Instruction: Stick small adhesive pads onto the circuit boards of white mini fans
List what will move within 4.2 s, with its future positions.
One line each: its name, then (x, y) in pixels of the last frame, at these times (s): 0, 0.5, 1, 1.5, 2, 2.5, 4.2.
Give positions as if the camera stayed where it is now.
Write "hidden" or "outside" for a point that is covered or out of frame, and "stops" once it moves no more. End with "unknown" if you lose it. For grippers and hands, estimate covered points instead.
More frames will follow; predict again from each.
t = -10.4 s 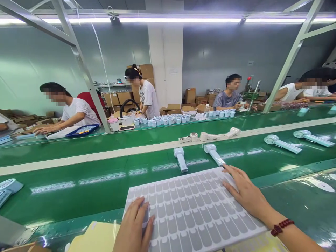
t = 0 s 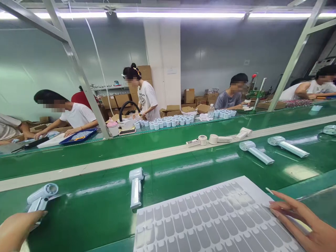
pale blue-white mini fan: hidden (108, 217) outside outside outside outside outside
small grey adhesive pad: hidden (270, 207) hidden hidden hidden hidden outside

